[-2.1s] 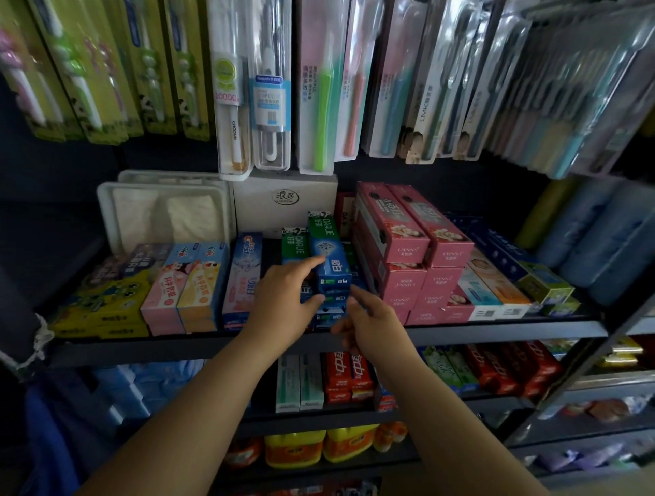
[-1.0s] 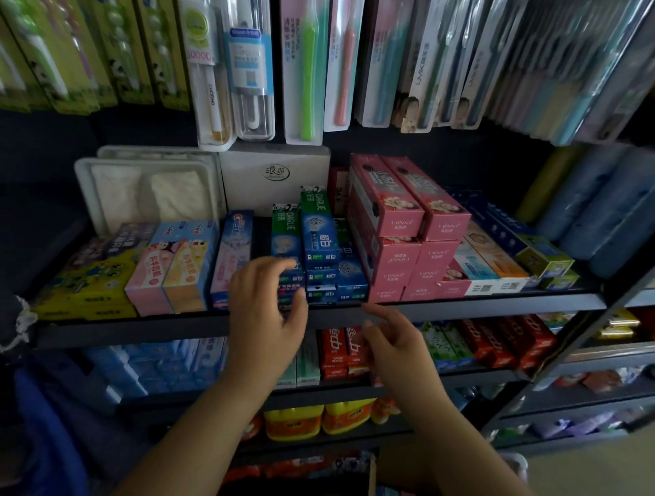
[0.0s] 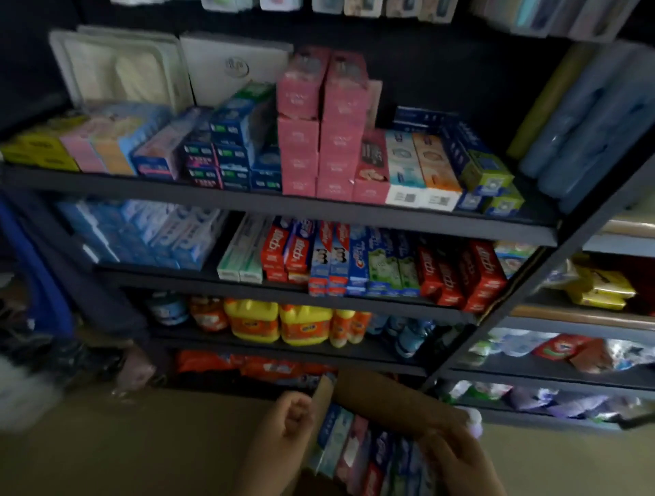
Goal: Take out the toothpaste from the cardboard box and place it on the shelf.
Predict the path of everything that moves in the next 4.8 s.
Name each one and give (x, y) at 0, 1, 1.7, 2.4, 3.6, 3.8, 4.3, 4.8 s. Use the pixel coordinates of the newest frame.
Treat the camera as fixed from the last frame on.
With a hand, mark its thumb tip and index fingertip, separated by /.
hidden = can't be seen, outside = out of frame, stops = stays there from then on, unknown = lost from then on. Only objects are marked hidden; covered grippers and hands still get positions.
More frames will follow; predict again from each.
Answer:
blue-green Darlie toothpaste box: (242, 110) (242, 110) (242, 110) (212, 99) (262, 122) (264, 127) (270, 128) (266, 135)
left hand: (315, 407)/(316, 407) (342, 459)/(347, 453) (180, 184)/(185, 176) (170, 148)/(180, 150) (225, 135)/(228, 117) (237, 158)/(243, 137) (230, 180)/(237, 146) (227, 161)/(226, 129)
right hand: (427, 451)/(412, 441) (428, 481)/(419, 480) (215, 180)/(223, 137) (210, 96)/(219, 98) (245, 140)/(239, 168) (250, 141)/(244, 168) (256, 150)/(252, 169) (251, 162)/(247, 174)

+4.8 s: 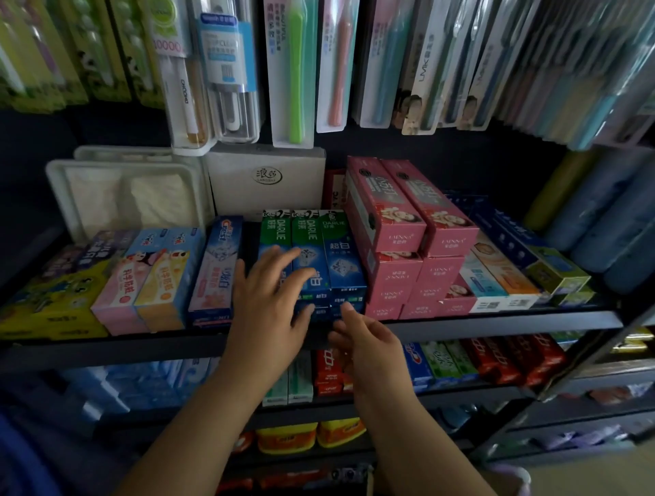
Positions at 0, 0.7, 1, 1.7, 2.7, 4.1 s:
left hand: (309, 305)/(307, 272) outside outside outside outside outside
right hand: (342, 306)/(337, 320) outside outside outside outside outside

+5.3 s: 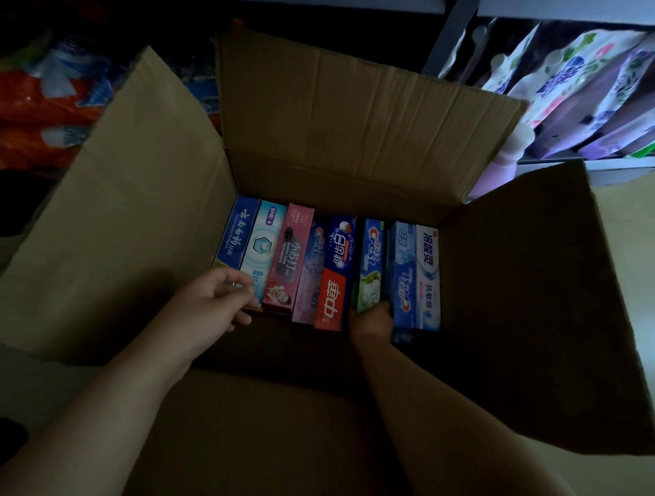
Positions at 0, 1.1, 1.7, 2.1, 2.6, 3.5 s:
blue-green Crest toothpaste box: (370, 266) (304, 234) (266, 274) (257, 290) (260, 291) (265, 289)
blue-green Crest toothpaste box: hidden (270, 238) (241, 283) (234, 296) (238, 293) (244, 291)
left hand: (253, 284)/(260, 277) (322, 262)/(303, 247) (280, 290)/(273, 277) (268, 302)/(263, 294) (270, 302)/(263, 294) (287, 313)/(277, 288)
right hand: (354, 310)/(377, 302) (279, 326)/(302, 294) (353, 320)/(356, 336) (345, 315)/(348, 332) (359, 323)/(358, 325) (348, 315)/(349, 309)

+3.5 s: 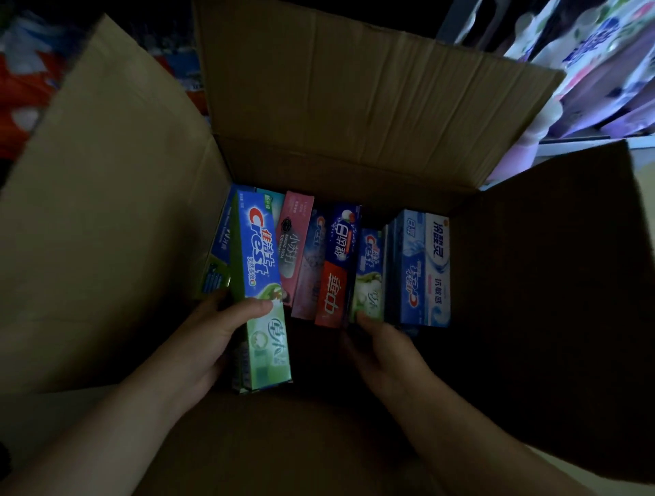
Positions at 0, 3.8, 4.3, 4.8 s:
blue-green Crest toothpaste box: (368, 276) (248, 271) (240, 283) (181, 196)
blue-green Crest toothpaste box: hidden hidden (377, 272) (303, 171)
left hand: (286, 316)/(276, 288) (264, 300)/(265, 292) (274, 323)/(278, 280) (230, 241)/(254, 221)

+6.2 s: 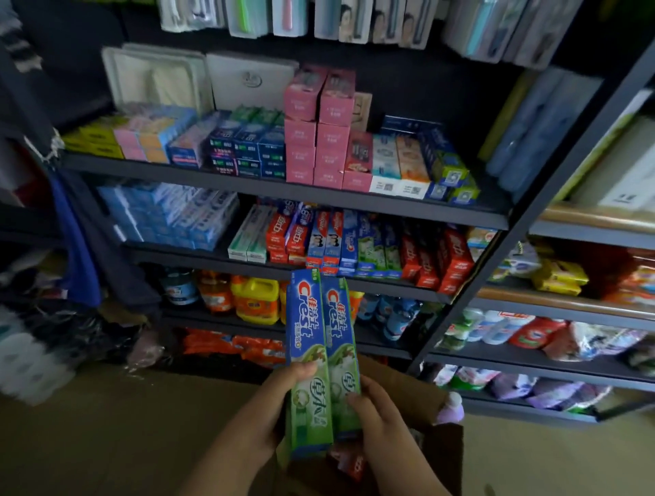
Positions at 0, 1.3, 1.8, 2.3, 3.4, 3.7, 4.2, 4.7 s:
blue-green Crest toothpaste box: hidden hidden hidden hidden (314, 324) (321, 328) (326, 316) (350, 295)
blue-green Crest toothpaste box: hidden hidden hidden hidden (326, 330) (332, 334) (337, 323) (337, 307)
blue-green Crest toothpaste box: (308, 360) hidden hidden (350, 279) (399, 249) (398, 252) (396, 246) (396, 242)
blue-green Crest toothpaste box: (342, 356) (389, 220) stops
right hand: (343, 393)/(337, 379) (384, 268)/(382, 269) unknown

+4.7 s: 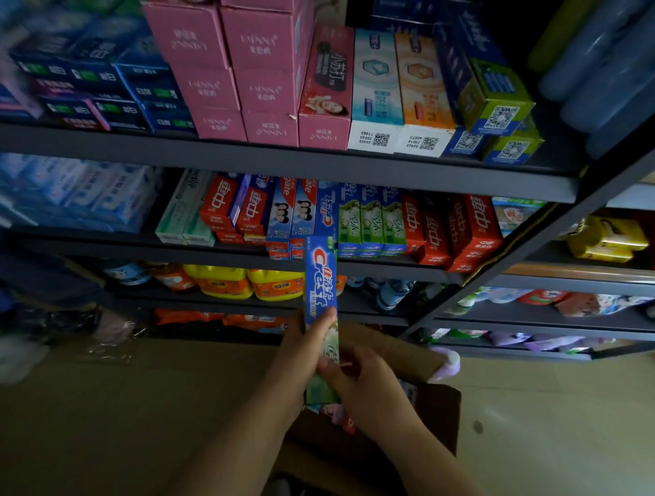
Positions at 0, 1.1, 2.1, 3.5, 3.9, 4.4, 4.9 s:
blue-green Crest toothpaste box: (322, 317) (380, 213) (374, 213) stops
blue-green Crest toothpaste box: (308, 323) (291, 316) (300, 309) (351, 212) stops
left hand: (329, 305)/(325, 313) (292, 301)/(294, 299) (300, 295)/(302, 291) (273, 320)/(283, 311) (271, 322)/(281, 314) (265, 335)/(275, 326) (263, 349)/(273, 348)
right hand: (311, 357)/(322, 349) (364, 224)/(394, 221) (344, 279)/(354, 282) (344, 234)/(345, 235) (357, 240)/(370, 247) (369, 236)/(380, 210) (377, 285)/(393, 264)

